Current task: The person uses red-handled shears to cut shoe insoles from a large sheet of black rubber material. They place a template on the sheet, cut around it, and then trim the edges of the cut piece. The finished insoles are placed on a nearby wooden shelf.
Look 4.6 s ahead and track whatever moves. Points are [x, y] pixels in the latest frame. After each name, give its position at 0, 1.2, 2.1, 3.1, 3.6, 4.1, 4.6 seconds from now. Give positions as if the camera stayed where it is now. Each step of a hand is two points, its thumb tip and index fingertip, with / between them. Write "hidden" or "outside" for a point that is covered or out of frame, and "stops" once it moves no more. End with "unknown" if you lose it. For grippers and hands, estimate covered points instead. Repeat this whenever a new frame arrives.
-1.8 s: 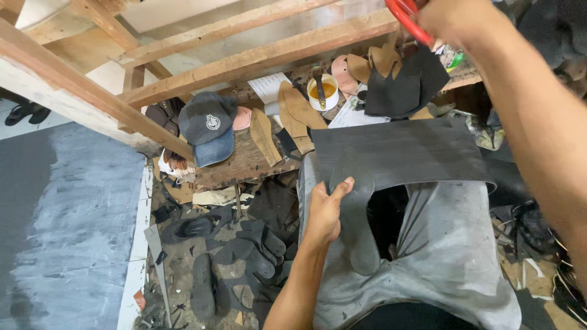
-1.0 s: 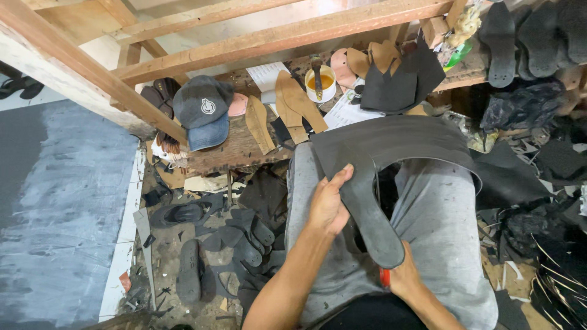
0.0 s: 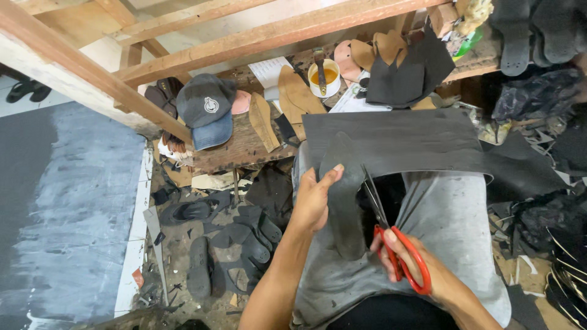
red-handled shears: [387, 234] [389, 240] [387, 241] [368, 213] [354, 173] [355, 162] [377, 160]
black rubber sheet: [394, 142] [389, 145] [391, 152] [394, 150] [394, 146] [390, 143] [406, 146]
black pointed insole: [346, 200] [332, 204] [329, 206] [326, 196] [320, 189] [311, 179] [303, 160]
left hand: [338, 169]/[341, 166] [328, 172]/[329, 167] [328, 178]/[329, 170] [325, 171]/[327, 160] [318, 164]/[320, 152] [315, 158]/[318, 147] [309, 152]/[307, 131]
right hand: [393, 230]/[378, 251] [397, 237]/[389, 267] [396, 236]/[386, 266] [375, 205]/[363, 240] [361, 169]/[343, 199] [360, 156]/[350, 188] [379, 156]/[386, 189]

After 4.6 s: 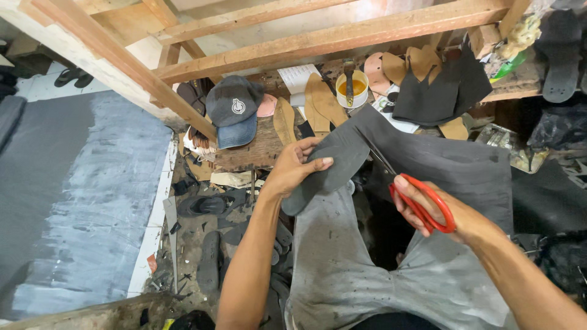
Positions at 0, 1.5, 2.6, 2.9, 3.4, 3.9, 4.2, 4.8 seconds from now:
red-handled shears: [399, 181] [356, 180] [343, 168] [342, 170] [331, 165] [333, 157] [333, 155] [293, 183]
black rubber sheet: [431, 172] [384, 177] [391, 188] stops
black pointed insole: [323, 171] [292, 138] [287, 129] [286, 129] [277, 125] [320, 185] [319, 184] [263, 217]
left hand: [330, 164]/[330, 142] [305, 149]/[302, 140] [301, 156]/[300, 142] [297, 157]/[296, 141] [297, 160]/[296, 150] [297, 166]/[272, 138] [290, 171]/[294, 160] [253, 191]/[266, 190]
right hand: [401, 177]/[405, 211] [355, 182]/[370, 204] [342, 168]/[359, 193] [340, 171]/[356, 195] [336, 162]/[346, 196] [326, 186]/[332, 180] [323, 183]/[329, 175] [300, 184]/[302, 205]

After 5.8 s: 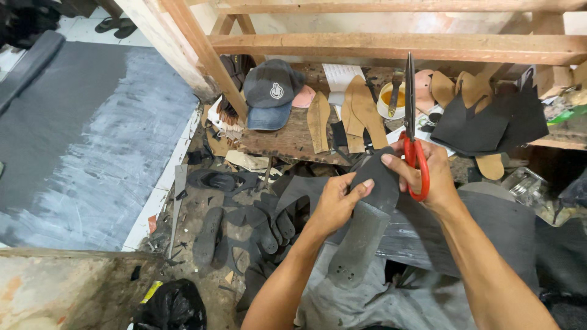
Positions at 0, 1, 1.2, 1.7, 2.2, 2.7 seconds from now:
red-handled shears: [410, 139] [490, 161] [478, 149] [434, 117] [452, 113] [452, 113]
black rubber sheet: [417, 229] [417, 229] [417, 229] [399, 218] [426, 183] [428, 187]
black pointed insole: [367, 215] [325, 16] stops
left hand: [372, 183]/[376, 187] [324, 26]/[314, 7] [337, 104]/[334, 95] [331, 210]/[330, 196] [375, 191]/[369, 171] [371, 188]/[375, 174]
right hand: [386, 160]/[395, 155] [467, 176]/[472, 191] [462, 162]/[464, 167] [442, 129]/[447, 124] [520, 147]/[526, 155] outside

